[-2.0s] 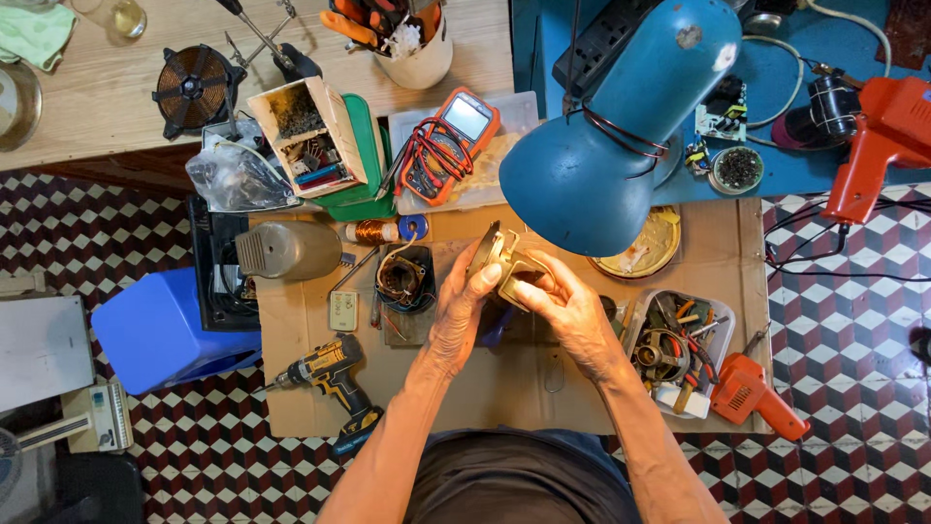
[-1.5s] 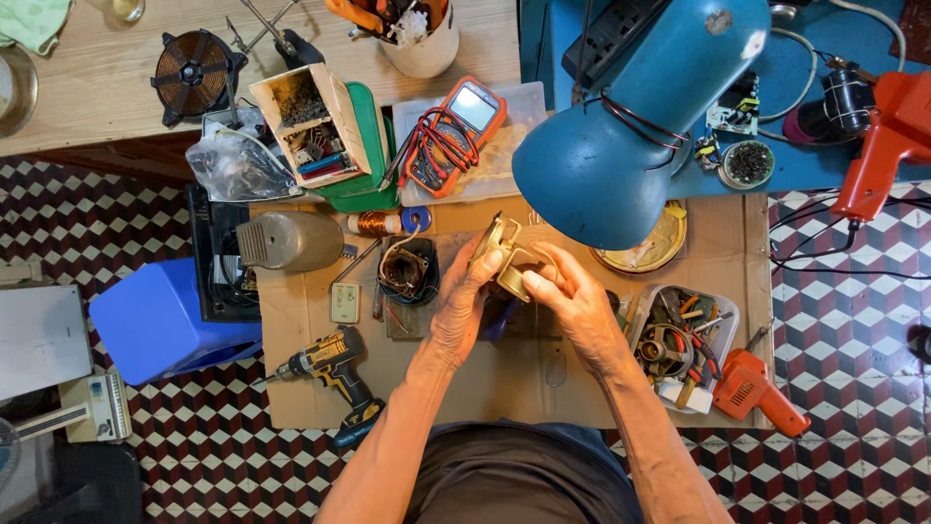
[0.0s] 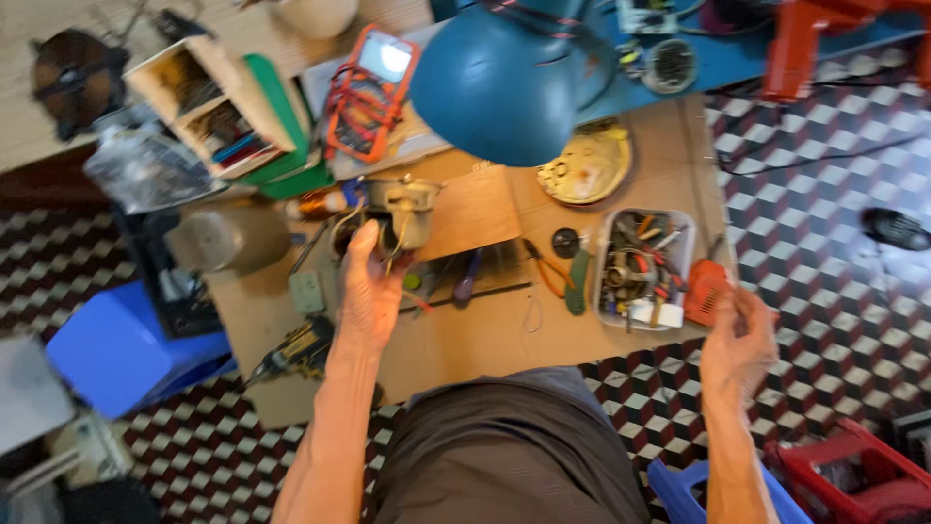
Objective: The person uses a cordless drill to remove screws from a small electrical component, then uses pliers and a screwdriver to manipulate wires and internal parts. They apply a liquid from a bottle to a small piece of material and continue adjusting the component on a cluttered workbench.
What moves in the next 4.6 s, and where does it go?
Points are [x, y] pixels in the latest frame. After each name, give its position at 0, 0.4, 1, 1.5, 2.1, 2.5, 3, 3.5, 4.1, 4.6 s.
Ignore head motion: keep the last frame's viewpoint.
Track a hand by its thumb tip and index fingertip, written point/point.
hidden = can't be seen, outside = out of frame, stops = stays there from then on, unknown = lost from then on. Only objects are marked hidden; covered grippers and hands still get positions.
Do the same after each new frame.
small metal motor housing with wires: [397, 215] [194, 298] [233, 369] [270, 289] [426, 215] [423, 198] [432, 199] stops
yellow and black cordless drill: [301, 351] [301, 351] [340, 344] [569, 406] [616, 404] [568, 339] [554, 320] [554, 320] [552, 319] [571, 319]
left hand: [366, 230]/[378, 218] [152, 330]/[183, 297] [182, 387]/[212, 360] [236, 304]/[261, 286] [403, 239]/[400, 193] [396, 221]/[398, 184] [405, 220]/[408, 178] [405, 219]/[412, 180] [409, 218]/[411, 178] [417, 216]/[412, 175]
right hand: [723, 294]/[732, 286] [433, 347]/[430, 328] [348, 360]/[357, 347] [548, 412]/[580, 381] [580, 385]/[587, 354] [539, 352]/[546, 324] [534, 332]/[536, 322] [534, 331]/[536, 319] [537, 336]/[539, 309] [541, 329]/[536, 317]

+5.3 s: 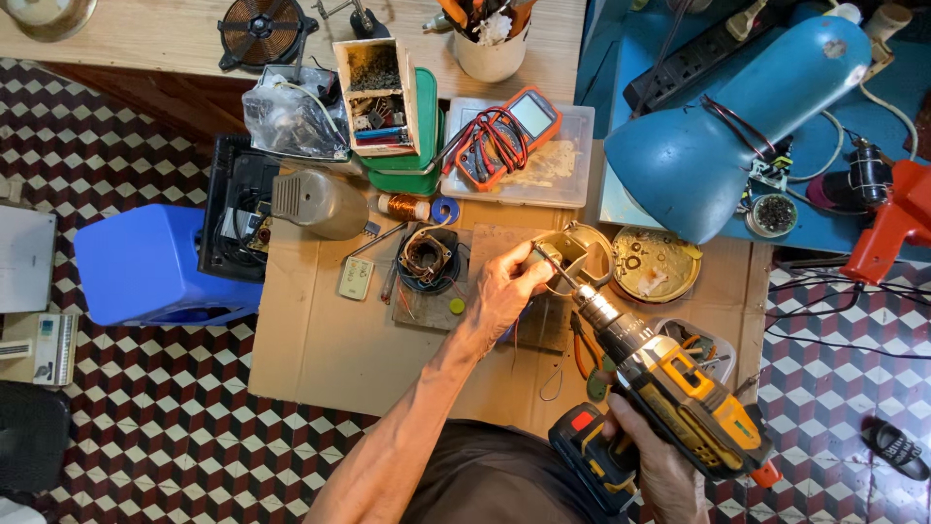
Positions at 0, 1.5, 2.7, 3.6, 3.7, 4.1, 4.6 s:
small metal motor housing with wires: [573, 259] [526, 244] [525, 235] [526, 241] [527, 241] [526, 244] [356, 239]
yellow and black cordless drill: [679, 396] [636, 410] [610, 369] [599, 353] [599, 353] [595, 368] [503, 385]
left hand: [546, 265]/[553, 240] [486, 251]/[502, 251] [485, 247]/[503, 246] [488, 243]/[506, 239] [487, 242]/[507, 239] [486, 245]/[500, 241] [326, 262]/[354, 249]
right hand: [615, 397]/[611, 374] [596, 423]/[599, 400] [594, 407]/[601, 387] [578, 382]/[588, 372] [579, 386]/[585, 369] [578, 406]/[585, 369] [495, 416]/[500, 401]

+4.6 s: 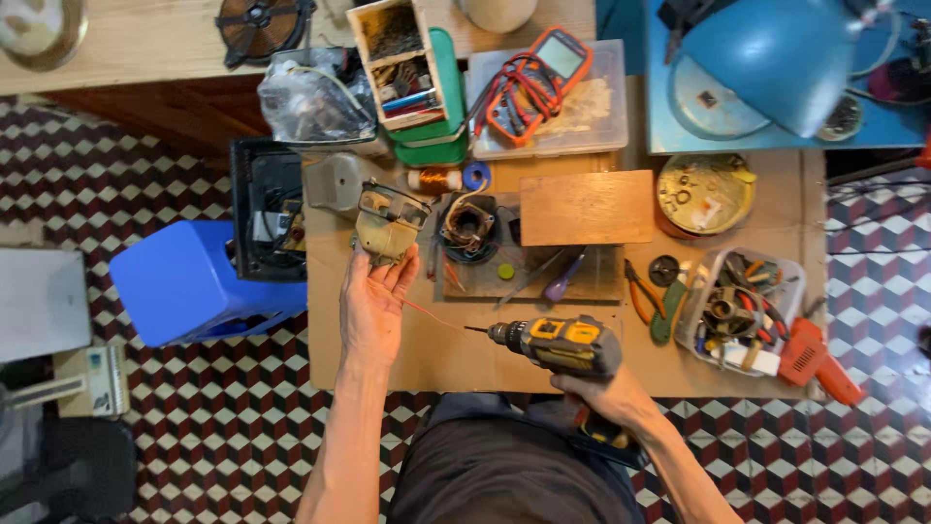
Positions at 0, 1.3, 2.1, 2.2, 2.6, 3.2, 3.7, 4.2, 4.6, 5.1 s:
small metal motor housing with wires: [388, 223] [446, 242] [462, 259] [461, 235] [487, 219] [527, 215] [547, 201] [565, 204] [553, 222] [550, 228]
yellow and black cordless drill: [567, 348] [384, 322] stops
long red-handled screwdriver: hidden outside outside outside [647, 275] [625, 282] [634, 270] [649, 260] [628, 254] [613, 266]
left hand: [363, 250]/[386, 234] [393, 248]/[425, 228] [423, 242]/[446, 229] [432, 244]/[454, 229] [439, 225]/[488, 200] [476, 208]/[527, 194] [534, 205]/[532, 178] [548, 222]/[523, 177] [539, 216]/[525, 176] [561, 231]/[527, 180]
right hand: [554, 382]/[555, 367] outside outside outside [627, 291]/[628, 271] [640, 317]/[640, 277] [655, 297]/[641, 275] [659, 285]/[648, 258] [647, 288]/[634, 267] [625, 303]/[617, 281]

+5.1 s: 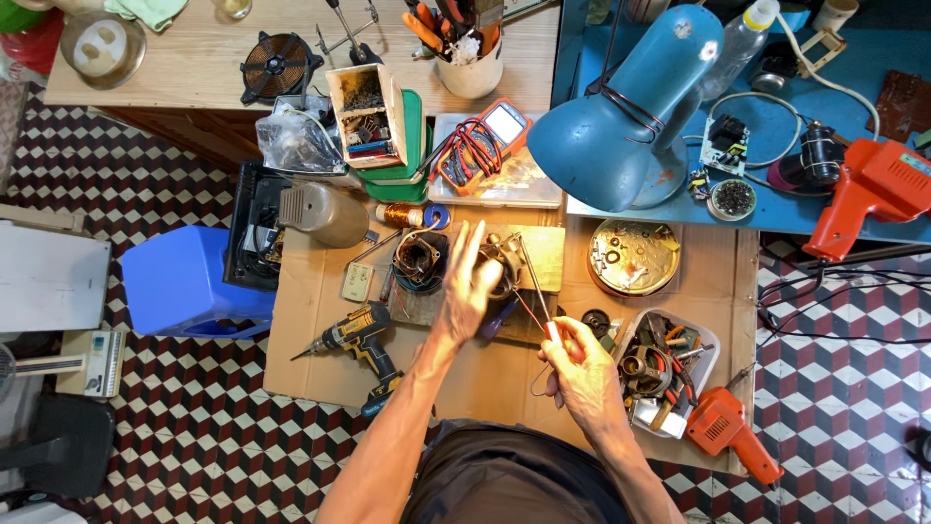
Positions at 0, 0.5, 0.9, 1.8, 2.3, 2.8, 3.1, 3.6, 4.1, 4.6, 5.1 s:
long red-handled screwdriver: [545, 309] [569, 317] [552, 312] [552, 310] [548, 311] [545, 309] [539, 306] [533, 308] [539, 311] [535, 308] [530, 314]
left hand: [503, 271]/[480, 224] [512, 274]/[474, 233] [506, 290]/[472, 244] [515, 271]/[491, 234] [523, 267]/[491, 243] [522, 268]/[490, 244] [518, 272]/[490, 245] [514, 272]/[487, 243] [518, 271]/[489, 249] [516, 270]/[487, 247] [507, 275]/[486, 247]
right hand: [549, 343]/[551, 323] [570, 349]/[581, 328] [559, 336]/[564, 315] [556, 336]/[560, 312] [551, 338]/[553, 311] [552, 338]/[550, 310] [545, 338]/[544, 309] [538, 337]/[540, 309] [541, 334]/[548, 311] [538, 333]/[543, 308] [531, 330]/[537, 314]

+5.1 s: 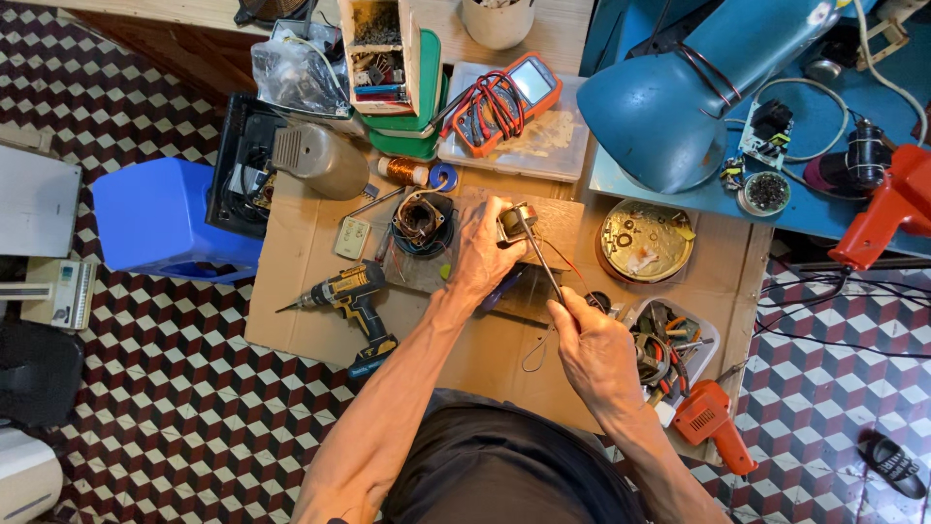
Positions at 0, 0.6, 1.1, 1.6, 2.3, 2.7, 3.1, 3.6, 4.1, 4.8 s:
small metal motor housing with wires: [515, 223] [508, 227] [513, 228] [516, 233] [501, 282] [499, 283] stops
long red-handled screwdriver: [556, 288] [575, 280] [604, 297] [611, 280] [591, 292] [580, 288] [578, 285] [577, 288] [576, 292] [572, 295]
left hand: [531, 243]/[511, 211] [529, 236]/[502, 208] [508, 200]/[514, 206] [515, 207]/[511, 211] [490, 270]/[485, 263] [490, 272]/[483, 266] [491, 274]/[481, 268] [502, 280]/[479, 270] [507, 283]/[482, 271] [509, 289]/[478, 270]
right hand: [556, 305]/[562, 289] [584, 313]/[596, 293] [622, 331]/[623, 306] [623, 297]/[619, 282] [604, 314]/[599, 293] [589, 302]/[585, 287] [588, 302]/[585, 284] [588, 304]/[585, 286] [590, 310]/[586, 291] [582, 318]/[581, 295]

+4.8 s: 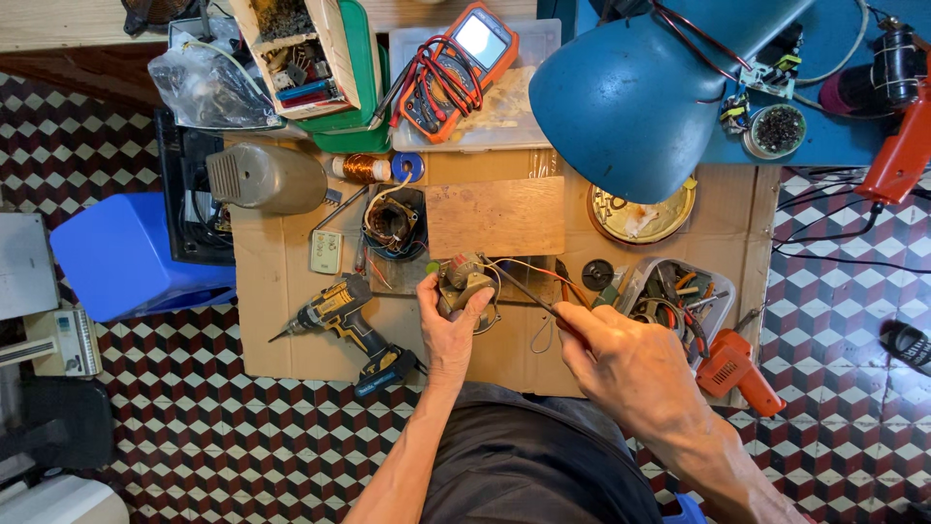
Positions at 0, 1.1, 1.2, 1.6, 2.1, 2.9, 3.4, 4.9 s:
small metal motor housing with wires: [467, 288] [466, 289] [467, 288] [469, 289] [483, 266] [496, 201] [495, 207] [567, 279]
long red-handled screwdriver: [551, 310] [540, 309] [541, 309] [543, 312] [575, 302] [585, 211] [575, 228] [759, 179]
left hand: [484, 293]/[448, 271] [488, 295]/[452, 273] [489, 295]/[453, 275] [489, 296]/[454, 277] [501, 275]/[467, 247] [517, 196]/[492, 184] [517, 213]/[483, 179] [592, 295]/[546, 248]
right hand: [566, 337]/[561, 306] [564, 352]/[549, 309] [564, 351]/[551, 309] [557, 343]/[551, 314] [591, 342]/[587, 303] [624, 230]/[623, 220] [617, 265]/[611, 247] [758, 198]/[768, 177]

